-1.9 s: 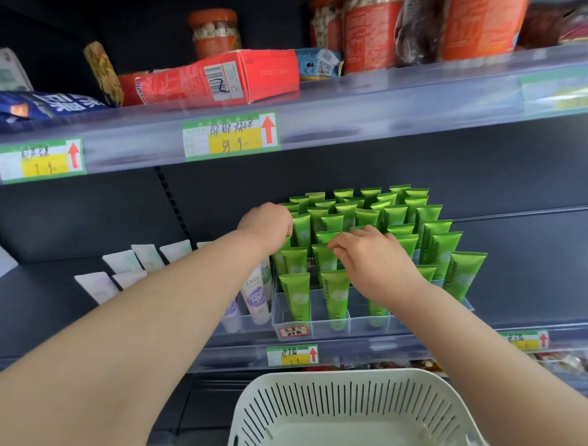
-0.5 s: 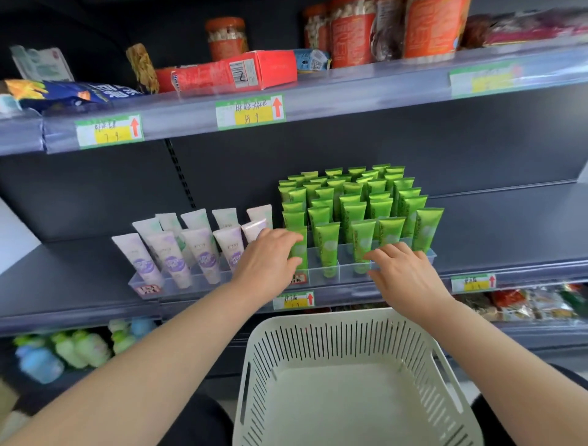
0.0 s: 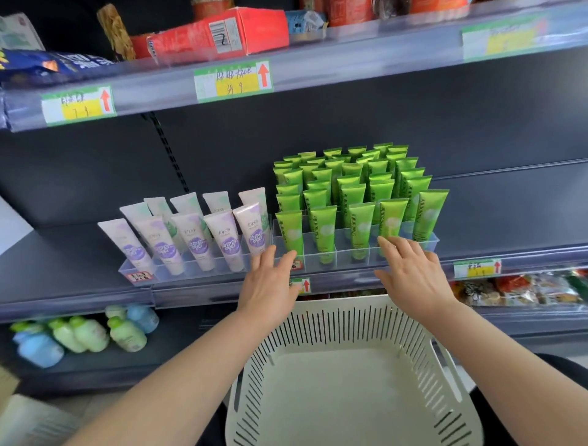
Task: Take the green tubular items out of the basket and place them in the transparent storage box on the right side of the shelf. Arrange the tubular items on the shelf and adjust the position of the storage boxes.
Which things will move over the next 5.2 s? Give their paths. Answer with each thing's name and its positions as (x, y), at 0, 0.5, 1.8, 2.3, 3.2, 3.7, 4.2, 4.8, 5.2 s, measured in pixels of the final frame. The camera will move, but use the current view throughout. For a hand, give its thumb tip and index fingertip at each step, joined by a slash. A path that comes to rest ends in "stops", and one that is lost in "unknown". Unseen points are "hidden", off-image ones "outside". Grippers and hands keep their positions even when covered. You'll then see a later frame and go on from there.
clear storage box of green tubes: (352, 246) (353, 245) (369, 246) (407, 239) (475, 232) (501, 228) (512, 226) (522, 228) (522, 228)
left hand: (300, 279)/(292, 245) (308, 280)/(296, 248) (324, 283)/(316, 251) (369, 279)/(353, 244) (434, 271)/(430, 232) (464, 267)/(459, 226) (474, 269)/(472, 226) (416, 265)/(417, 228) (341, 237)/(328, 207)
right hand: (375, 268)/(381, 235) (377, 274)/(382, 245) (392, 278)/(404, 249) (425, 267)/(443, 242) (495, 250)/(519, 233) (522, 248)/(551, 230) (534, 249)/(567, 222) (455, 249)/(475, 237) (379, 230)/(392, 209)

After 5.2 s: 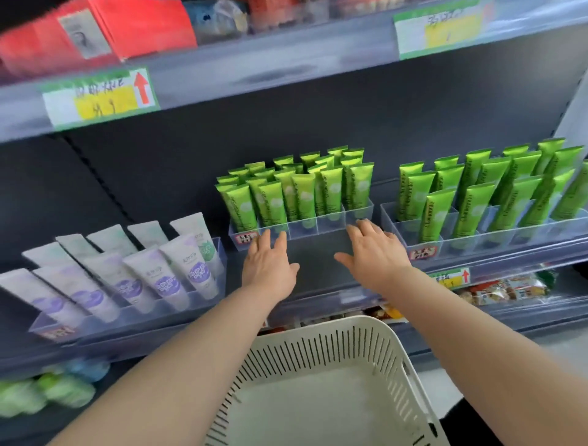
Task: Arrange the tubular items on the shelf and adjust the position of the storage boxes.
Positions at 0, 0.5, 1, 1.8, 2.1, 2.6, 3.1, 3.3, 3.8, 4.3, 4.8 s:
clear storage box of green tubes: (301, 221) (300, 219) (301, 227) (305, 259) (307, 268) (307, 271) (318, 268) stops
left hand: (296, 259)/(279, 226) (287, 246)/(265, 220) (292, 257)/(265, 229) (299, 301)/(267, 260) (299, 313)/(267, 269) (298, 323)/(267, 275) (353, 242)/(341, 217) (361, 200)/(356, 184) (370, 192)/(373, 190) (365, 185)/(367, 192) (348, 178)/(356, 176)
right hand: (335, 249)/(349, 223) (316, 232)/(330, 206) (316, 242)/(331, 214) (323, 280)/(341, 242) (326, 290)/(344, 250) (327, 297)/(345, 255) (386, 235)/(392, 215) (403, 209)/(404, 187) (395, 200)/(382, 198) (400, 199)/(390, 197) (404, 184)/(395, 187)

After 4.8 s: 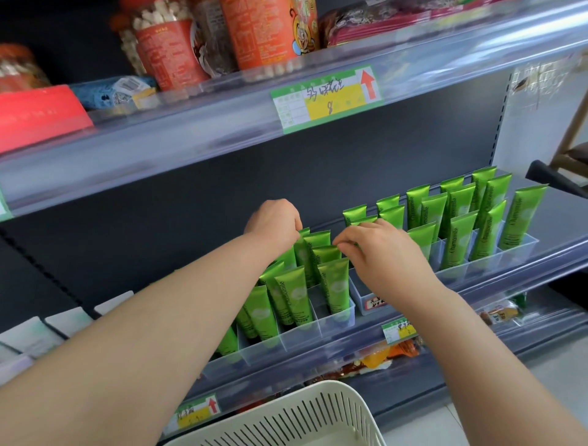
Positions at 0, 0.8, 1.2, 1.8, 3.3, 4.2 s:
left hand: (291, 231)/(300, 228) (296, 228)/(301, 226) (300, 220)/(307, 221) (312, 223)/(312, 225) (274, 264)/(274, 263) (265, 233)/(268, 233)
right hand: (341, 238)/(335, 239) (328, 224)/(315, 224) (324, 227)/(313, 230) (336, 225)/(329, 224) (294, 265)/(283, 262) (316, 249)/(297, 242)

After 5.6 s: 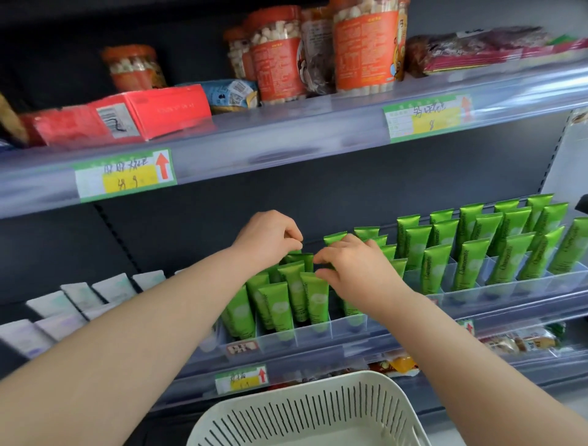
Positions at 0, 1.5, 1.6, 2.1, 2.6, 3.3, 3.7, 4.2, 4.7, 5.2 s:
left hand: (299, 244)/(301, 241) (299, 246)/(303, 241) (300, 249)/(304, 246) (299, 233)/(302, 236) (292, 235)/(301, 234) (264, 246)/(266, 243) (255, 265)/(257, 264) (266, 259)/(276, 258) (260, 254)/(264, 251) (253, 237)/(257, 237)
right hand: (315, 264)/(313, 257) (338, 253)/(322, 246) (339, 252)/(325, 245) (333, 250)/(324, 245) (339, 247)/(329, 241) (285, 265)/(281, 265) (284, 280)/(272, 279) (297, 264)/(292, 257) (295, 262)/(288, 254) (293, 259)/(285, 252)

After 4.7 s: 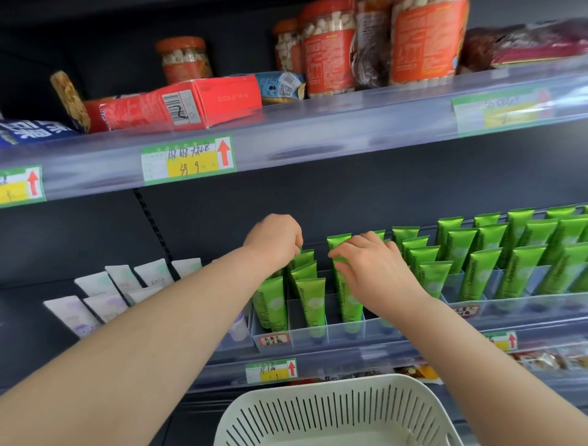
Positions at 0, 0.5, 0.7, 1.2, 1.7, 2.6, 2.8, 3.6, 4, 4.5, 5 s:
left hand: (297, 248)/(301, 245) (290, 230)/(294, 231) (280, 240)/(292, 243) (301, 232)/(302, 233) (301, 246)/(302, 246) (264, 250)/(270, 250) (255, 264)/(259, 260) (266, 264)/(272, 264) (255, 256)/(260, 254) (267, 252)/(274, 251) (261, 248)/(266, 248)
right hand: (336, 258)/(328, 250) (333, 254)/(324, 248) (332, 253)/(326, 246) (333, 252)/(323, 244) (317, 255)/(308, 259) (283, 267)/(276, 263) (277, 274)/(271, 276) (290, 271)/(284, 257) (294, 267)/(288, 256) (298, 267)/(292, 259) (301, 262)/(295, 257)

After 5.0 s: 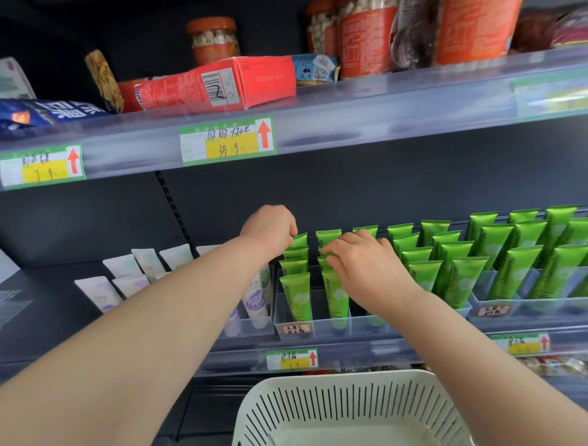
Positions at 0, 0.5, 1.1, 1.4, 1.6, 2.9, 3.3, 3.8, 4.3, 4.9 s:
left hand: (285, 237)/(291, 237) (282, 229)/(289, 230) (218, 266)/(216, 260) (204, 268)/(213, 272) (202, 269)/(211, 274) (103, 281)/(139, 261) (77, 289)/(106, 282) (79, 277)/(107, 273) (192, 245)/(203, 233) (211, 247)/(215, 242)
right hand: (330, 252)/(322, 247) (323, 252)/(316, 247) (252, 265)/(234, 248) (250, 263)/(243, 267) (242, 266)/(238, 266) (154, 279)/(168, 278) (137, 276)/(141, 271) (151, 274)/(150, 270) (247, 236)/(224, 227) (261, 239)/(242, 236)

